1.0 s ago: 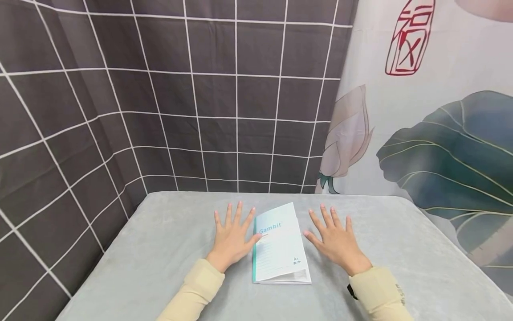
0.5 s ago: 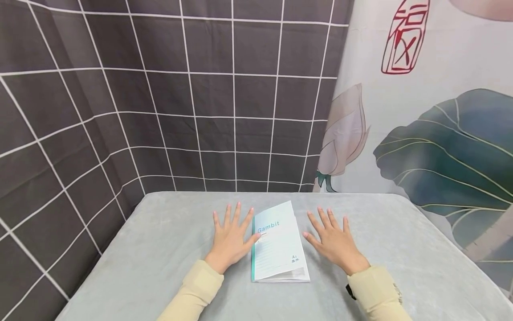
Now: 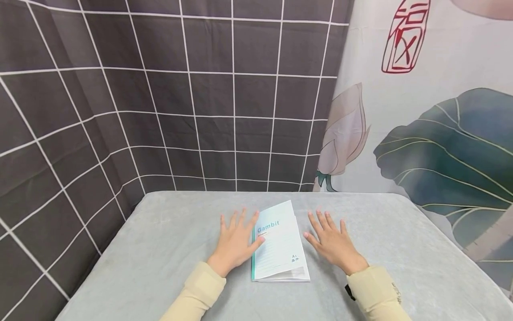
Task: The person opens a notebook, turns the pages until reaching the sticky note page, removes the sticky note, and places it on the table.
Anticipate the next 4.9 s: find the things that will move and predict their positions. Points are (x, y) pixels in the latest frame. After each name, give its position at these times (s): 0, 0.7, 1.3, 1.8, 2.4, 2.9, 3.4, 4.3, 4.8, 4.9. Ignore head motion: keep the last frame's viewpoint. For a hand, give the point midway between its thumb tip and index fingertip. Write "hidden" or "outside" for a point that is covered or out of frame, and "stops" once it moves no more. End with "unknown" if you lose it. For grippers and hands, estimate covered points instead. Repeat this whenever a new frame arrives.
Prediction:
white notebook with teal spine: (278, 244) (278, 244) (278, 240) (278, 240) (278, 241) (274, 244) (268, 243) (255, 242) stops
left hand: (264, 226) (291, 253) (300, 265) (299, 261) (289, 242) (271, 232) (248, 218) (219, 216) (212, 226) (212, 228)
right hand: (311, 224) (304, 236) (299, 246) (298, 254) (297, 255) (296, 256) (295, 256) (292, 260) unknown

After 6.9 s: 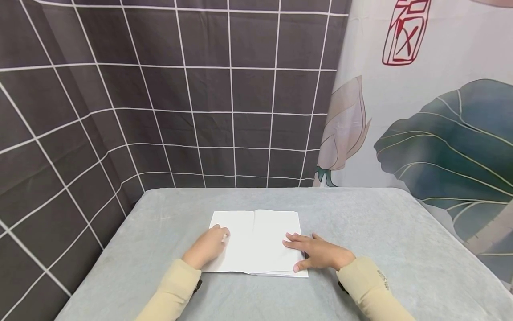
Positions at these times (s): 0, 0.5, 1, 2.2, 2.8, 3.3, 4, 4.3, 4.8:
left hand: (228, 242) (257, 251) (270, 263) (268, 262) (255, 256) (242, 230) (226, 223) (221, 222) (214, 223)
right hand: (292, 258) (291, 255) (290, 250) (294, 240) (295, 245) (293, 248) (290, 253) (291, 256) (292, 257)

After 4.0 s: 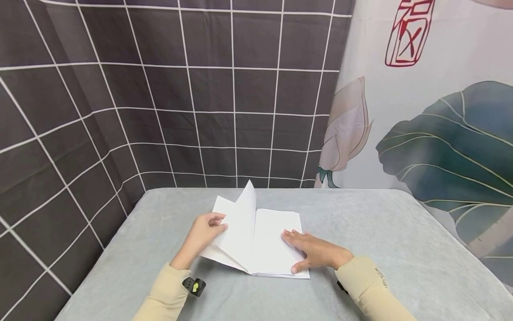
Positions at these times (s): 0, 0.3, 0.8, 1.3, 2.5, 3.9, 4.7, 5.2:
left hand: (227, 223) (223, 223) (216, 224) (210, 231) (208, 237) (214, 218) (271, 249) (281, 262)

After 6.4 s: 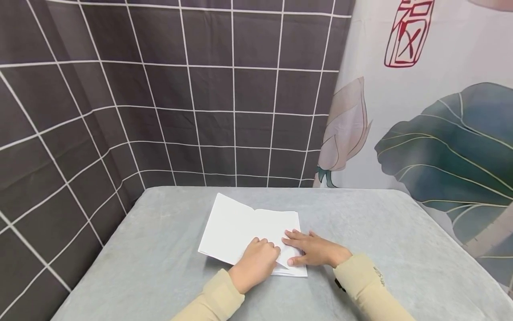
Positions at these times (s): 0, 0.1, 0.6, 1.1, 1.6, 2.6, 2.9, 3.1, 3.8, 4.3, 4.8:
left hand: (279, 259) (278, 256) (267, 243) (252, 234) (233, 219) (216, 220) (212, 224) (210, 227) (207, 231) (208, 229) (207, 224)
right hand: (289, 252) (289, 250) (296, 237) (293, 242) unknown

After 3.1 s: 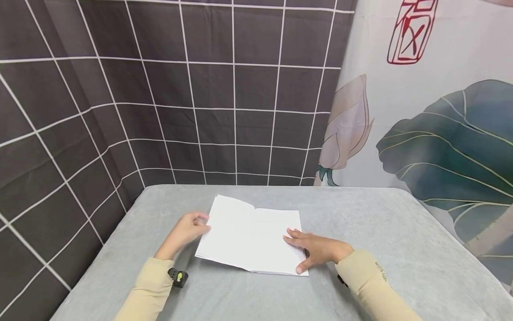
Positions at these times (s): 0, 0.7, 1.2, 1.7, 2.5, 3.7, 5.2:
left hand: (211, 226) (208, 229) (208, 227) (208, 223) (231, 226) (286, 262) (270, 247)

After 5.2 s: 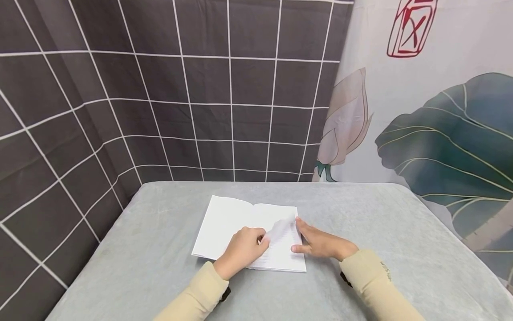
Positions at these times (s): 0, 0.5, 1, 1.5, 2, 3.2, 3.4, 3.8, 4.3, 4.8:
left hand: (267, 244) (248, 224) (233, 214) (226, 213) (214, 221) (203, 238) (203, 239) (202, 239) (202, 238) (201, 233)
right hand: (298, 234) (296, 242) (295, 244) (293, 248) (295, 251) unknown

